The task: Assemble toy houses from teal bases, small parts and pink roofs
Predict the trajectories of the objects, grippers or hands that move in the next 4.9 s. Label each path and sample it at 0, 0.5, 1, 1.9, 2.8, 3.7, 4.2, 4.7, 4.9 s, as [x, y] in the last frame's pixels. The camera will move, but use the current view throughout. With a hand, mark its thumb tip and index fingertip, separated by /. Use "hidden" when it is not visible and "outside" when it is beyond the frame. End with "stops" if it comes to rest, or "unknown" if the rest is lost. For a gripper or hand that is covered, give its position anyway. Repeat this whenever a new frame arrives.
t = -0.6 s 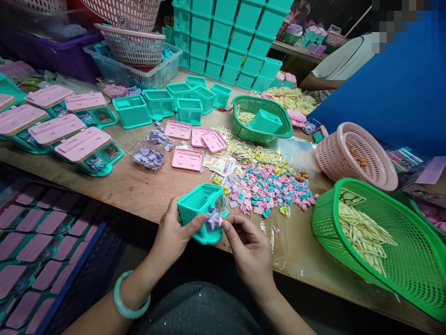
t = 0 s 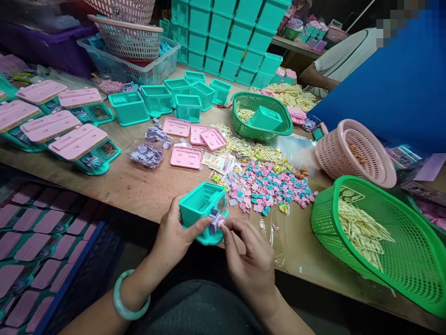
teal toy house base: [204, 211] [203, 213] [205, 214] [217, 216] stops
bunch of cream plastic part frames: hidden hidden hidden hidden [220, 158] [347, 237] [283, 173] [217, 151] [220, 148]
left hand: [207, 217]/[193, 201] [208, 222]/[194, 204] [205, 211]/[199, 203] [237, 152]/[231, 161] [216, 136]/[233, 146] [363, 217]/[365, 225] [303, 166]/[286, 167] [221, 152]/[220, 143] [219, 137]/[221, 135]
right hand: [225, 229]/[220, 227] [224, 232]/[217, 233] [220, 228]/[219, 237] [246, 151]/[242, 151] [241, 168]/[237, 154] [359, 204]/[351, 206] [288, 201]/[287, 191] [234, 110]/[232, 106] [230, 112]/[234, 108]

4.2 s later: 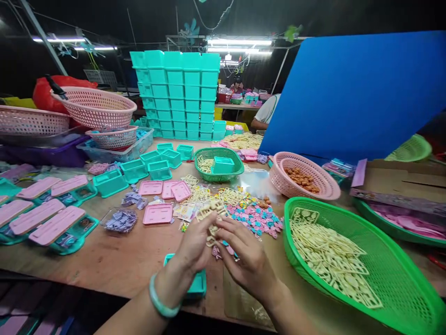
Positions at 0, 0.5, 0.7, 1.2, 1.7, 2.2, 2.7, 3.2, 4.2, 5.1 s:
bunch of cream plastic part frames: [211, 220] [183, 205] [183, 201] [181, 201] [171, 209] [164, 236] [141, 239] [155, 235] [167, 229] [132, 245]
left hand: [222, 211]/[218, 212] [184, 205]/[185, 197] [180, 193]/[185, 190] [173, 189]/[185, 186] [162, 196]/[174, 191] [170, 220]/[178, 217] [147, 236]/[148, 217] [159, 225]/[166, 217] [173, 222]/[177, 215] [139, 232]/[140, 227]
right hand: [220, 243]/[210, 236] [197, 166]/[196, 163] [198, 166]/[201, 162] [204, 169]/[206, 165] [202, 162]/[203, 165] [166, 226]/[158, 211] [180, 185]/[177, 186] [216, 191]/[213, 191] [206, 181]/[205, 187] [162, 213]/[159, 209]

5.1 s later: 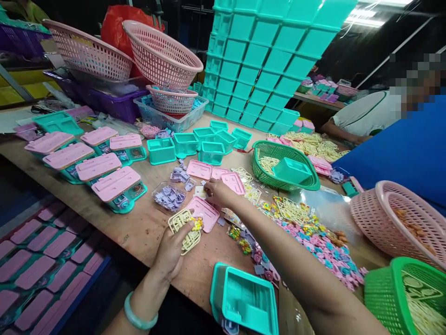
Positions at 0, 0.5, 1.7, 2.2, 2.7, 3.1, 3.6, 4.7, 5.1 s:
teal toy house base: [244, 301] [244, 301] [244, 301] [244, 296] [242, 292] [260, 315] [236, 296] [247, 306] outside
pink toy roof: [204, 213] [204, 213] [204, 213] [204, 213] [204, 213] [204, 213] [204, 213] [204, 224] [222, 235]
bunch of cream plastic part frames: [185, 231] [180, 234] [239, 265] [253, 298] [310, 296] [293, 291] [245, 293] [245, 298] [245, 298]
left hand: [197, 221]/[192, 211] [190, 224]/[186, 215] [271, 282]/[261, 250] outside/[255, 260] outside/[242, 261] [281, 312]/[283, 299] outside/[239, 259] [201, 242]/[207, 241] [217, 220]/[225, 226]
right hand: [208, 199]/[205, 194] [207, 207]/[204, 201] [253, 262]/[249, 253] [269, 310]/[260, 295] [319, 305]/[303, 282] [306, 293]/[284, 262] [250, 302]/[238, 276] [260, 293]/[262, 270] [259, 283]/[263, 251]

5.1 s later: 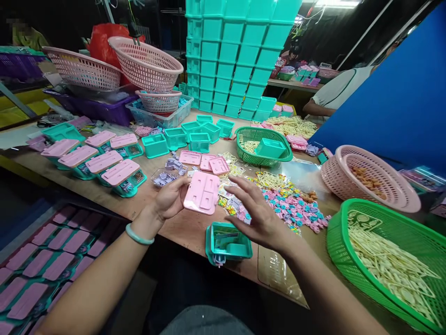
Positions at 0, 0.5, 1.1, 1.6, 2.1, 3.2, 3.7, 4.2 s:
teal toy house base: [228, 243] [228, 243] [228, 243] [228, 243] [216, 258] [218, 242] [174, 243] [71, 214]
pink toy roof: [202, 192] [233, 240] [229, 252] [231, 227] [221, 249] [214, 223] [167, 218] [56, 209]
small pink toy fitting: hidden hidden hidden hidden hidden [204, 233] [171, 244] hidden
left hand: [196, 181]/[204, 186] [207, 216]/[214, 204] [211, 224]/[221, 216] [214, 203]/[232, 194] [213, 239]/[220, 216] [203, 261]/[203, 212] [174, 289]/[160, 213] [88, 212]/[32, 216]
right hand: [226, 213]/[222, 187] [227, 255]/[228, 212] [226, 256]/[225, 215] [229, 241]/[243, 192] [229, 264]/[216, 225] [222, 261]/[226, 208] [183, 233]/[182, 197] [112, 203]/[135, 182]

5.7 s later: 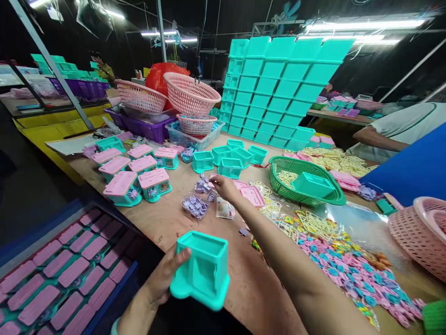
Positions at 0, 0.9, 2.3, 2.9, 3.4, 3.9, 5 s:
teal toy house base: [201, 270] [198, 250] [218, 257] [203, 255] [193, 253] stops
small purple toy connector: hidden hidden [233, 268] [202, 259] [191, 256] [191, 261] [191, 262]
purple toy door piece: [244, 232] [244, 232] hidden hidden hidden [238, 247] [230, 260]
left hand: [190, 250]/[201, 241] [189, 241]/[189, 235] [224, 261]/[215, 250] [200, 249]/[199, 247] [182, 248]/[184, 243] [182, 254]/[185, 246] [183, 254]/[183, 241]
right hand: [211, 188]/[204, 188] [258, 271]/[257, 279] [233, 269]/[232, 281] [226, 223]/[220, 225] [224, 232]/[219, 232] [236, 252]/[238, 246] [235, 263]/[224, 244]

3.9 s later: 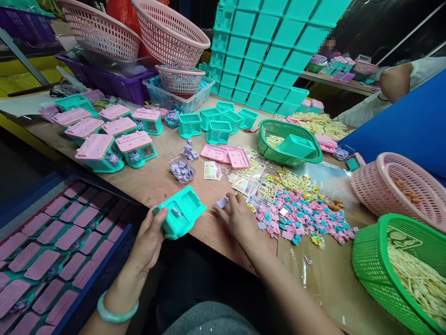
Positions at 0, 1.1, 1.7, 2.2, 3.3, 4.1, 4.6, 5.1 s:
teal toy house base: [180, 212] [178, 211] [171, 207] [191, 213] [203, 218] [207, 219] [209, 218] [213, 222]
small purple toy connector: [176, 212] [176, 213] [168, 209] [193, 217] hidden hidden hidden hidden
purple toy door piece: [222, 202] [214, 212] [215, 220] [226, 214] [212, 224] [216, 237] [218, 237] [221, 245]
left hand: [166, 206]/[171, 202] [167, 207]/[169, 198] [158, 204]/[160, 201] [182, 213]/[180, 205] [201, 219]/[195, 213] [208, 237]/[194, 208] [208, 241]/[195, 209] [212, 247]/[201, 213]
right hand: [219, 205]/[222, 200] [218, 213]/[209, 200] [217, 234]/[205, 224] [218, 224]/[219, 211] [212, 231]/[213, 220] [216, 246]/[217, 235] [218, 245]/[218, 239] [220, 251]/[217, 240]

